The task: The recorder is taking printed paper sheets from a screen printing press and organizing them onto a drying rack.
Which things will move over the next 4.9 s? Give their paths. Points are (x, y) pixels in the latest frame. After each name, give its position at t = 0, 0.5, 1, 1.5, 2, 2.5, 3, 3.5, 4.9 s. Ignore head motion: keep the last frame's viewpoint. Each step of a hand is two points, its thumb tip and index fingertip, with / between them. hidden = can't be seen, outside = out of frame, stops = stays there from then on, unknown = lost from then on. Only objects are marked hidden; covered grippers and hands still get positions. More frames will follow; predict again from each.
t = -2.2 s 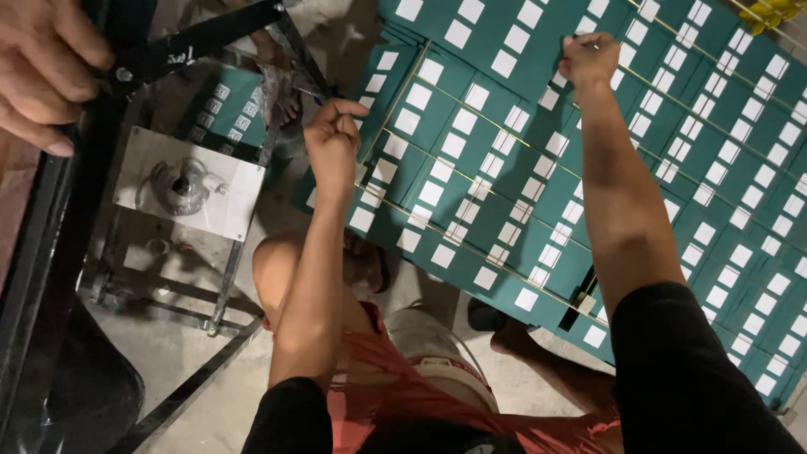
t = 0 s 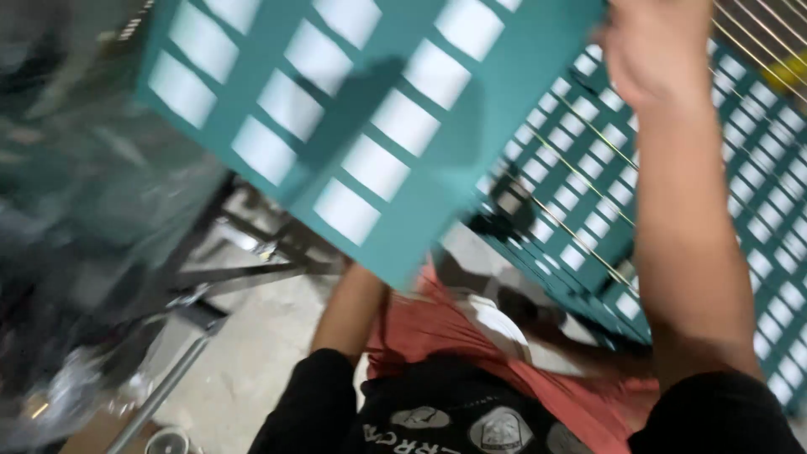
green sheet with white squares: (359, 88) (599, 217) (567, 204) (554, 180) (651, 156) (625, 134) (618, 133) (615, 131) (591, 38)
left hand: (428, 165)/(428, 158) (495, 197)/(509, 173) (491, 197)/(502, 178) (478, 183)/(484, 161) (450, 188)/(481, 175) (470, 191)/(496, 181) (470, 194)/(498, 184) (472, 192)/(498, 185) (470, 193)/(492, 177)
right hand: outside (791, 210)/(797, 210) (749, 229)/(738, 219) (654, 263)/(647, 246) (713, 214)/(712, 210) (700, 165)/(702, 160) (702, 152)/(715, 146) (701, 150)/(713, 146) (329, 29)/(339, 10)

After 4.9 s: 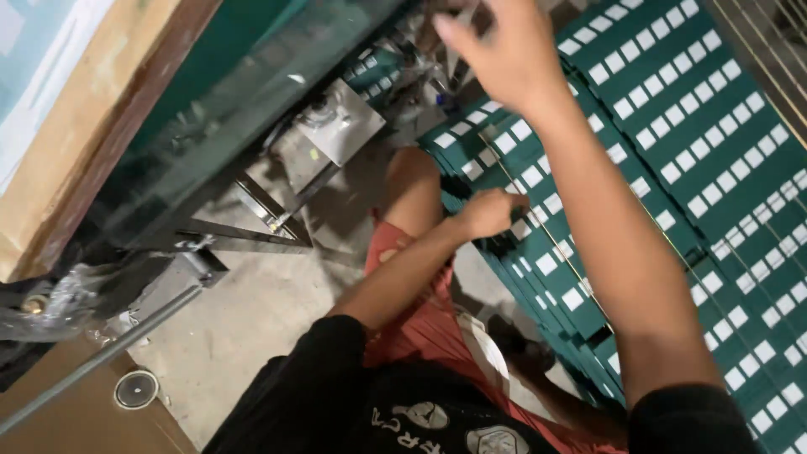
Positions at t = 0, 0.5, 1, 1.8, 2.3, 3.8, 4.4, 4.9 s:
green sheet with white squares: (221, 50) (326, 64) (433, 78) (668, 377) (744, 365) outside outside outside
left hand: (504, 216)/(528, 206) (507, 219)/(528, 211) (514, 196)/(526, 204) (550, 316)/(568, 297) (608, 307)/(614, 283) (457, 294)/(465, 294) (455, 294)/(462, 294) (464, 292)/(471, 289)

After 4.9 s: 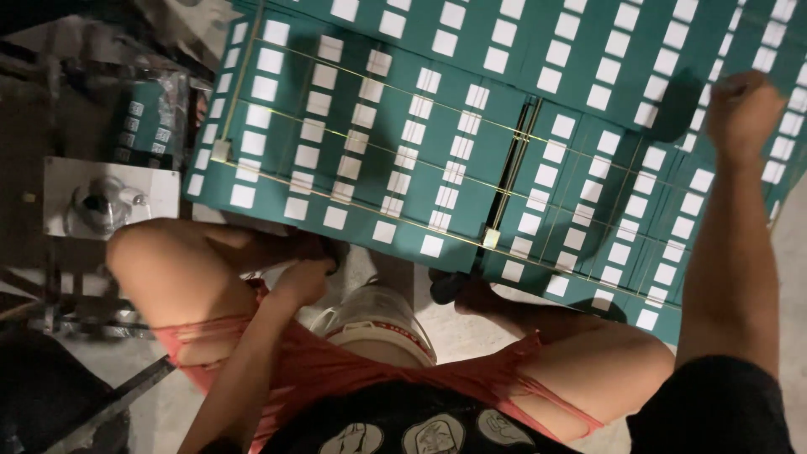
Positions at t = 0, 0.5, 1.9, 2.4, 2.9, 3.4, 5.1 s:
green sheet with white squares: hidden hidden hidden (510, 231) (498, 221) (455, 252) hidden
left hand: (319, 278)/(333, 266) (339, 268)/(346, 263) (256, 207)/(283, 190) (338, 239)/(363, 207) (405, 263)/(419, 212) (382, 315)/(419, 269) (418, 306)/(405, 291)
right hand: (730, 92)/(731, 88) (402, 173)/(403, 162) unknown

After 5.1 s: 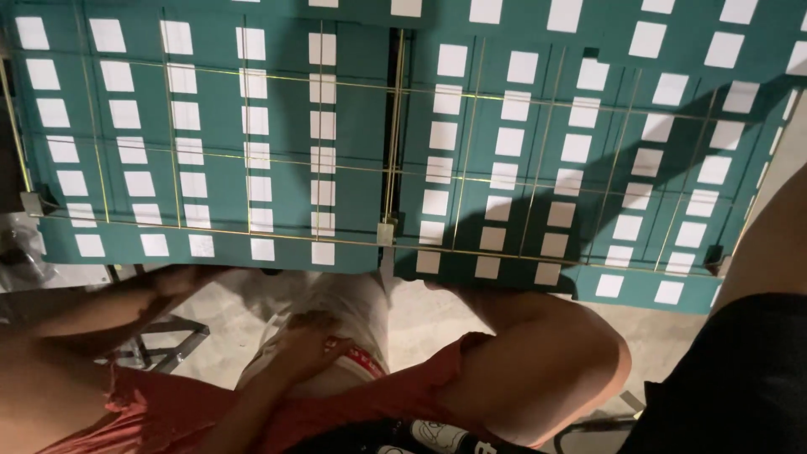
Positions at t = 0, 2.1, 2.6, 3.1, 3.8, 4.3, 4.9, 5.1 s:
green sheet with white squares: hidden outside hidden hidden (291, 315) (118, 222) (122, 149) (118, 147)
left hand: (349, 344)/(340, 320) (328, 298)/(334, 272) (320, 285)/(326, 265) (6, 333)/(45, 295) (165, 324)/(176, 278) outside (62, 202)/(45, 187) (69, 194)/(53, 182)

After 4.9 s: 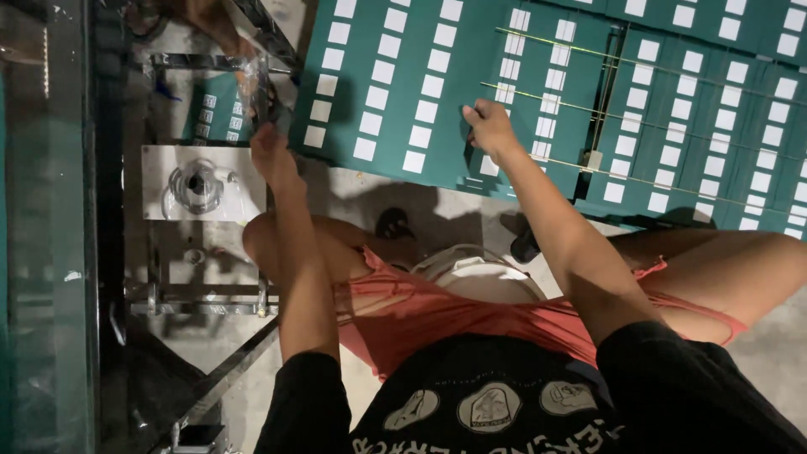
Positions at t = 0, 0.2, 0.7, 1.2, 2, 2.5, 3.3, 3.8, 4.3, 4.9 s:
green sheet with white squares: (382, 73) (378, 73) (375, 69) (373, 72) (374, 68) (391, 100) stops
green sheet with white squares: hidden hidden hidden hidden hidden hidden hidden (353, 103) (544, 150) (526, 141)
left hand: (280, 135)/(270, 123) (283, 131)/(274, 122) (284, 124)/(280, 118) (284, 125)/(282, 120) (287, 120)/(287, 114) (281, 135)/(267, 127) (363, 154)/(364, 133) (261, 151)/(289, 120) (397, 183)/(413, 149) (428, 186)/(434, 162)
right hand: (462, 107)/(467, 121) (461, 103)/(470, 106) (460, 104)/(471, 102) (459, 105)/(469, 103) (460, 103)/(470, 102) (354, 54)/(371, 42) unknown

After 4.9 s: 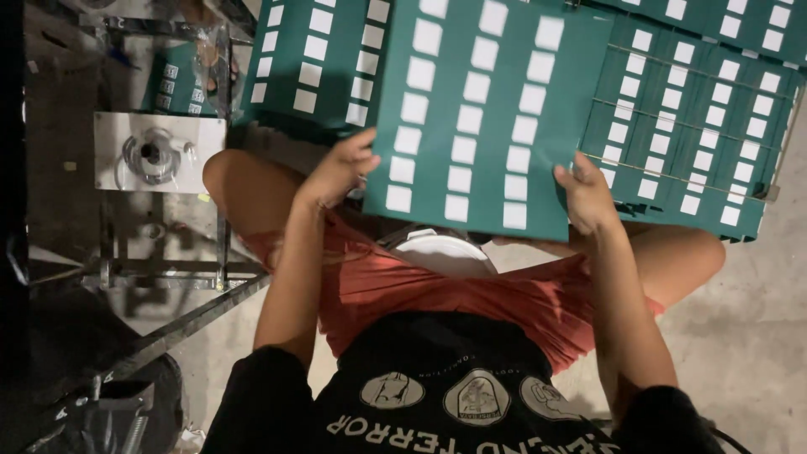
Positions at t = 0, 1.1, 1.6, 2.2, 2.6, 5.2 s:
green sheet with white squares: (477, 107) (466, 71) (450, 78) stops
left hand: (378, 156)/(385, 132) (354, 135)/(356, 139) (360, 137)/(361, 138) (359, 130)/(362, 134) (358, 129)/(360, 135) (394, 145)/(439, 142)
right hand: (555, 168)/(552, 146) (555, 88)/(554, 77) (549, 87)/(555, 71) (547, 84)/(555, 69) (544, 86)/(548, 69) unknown

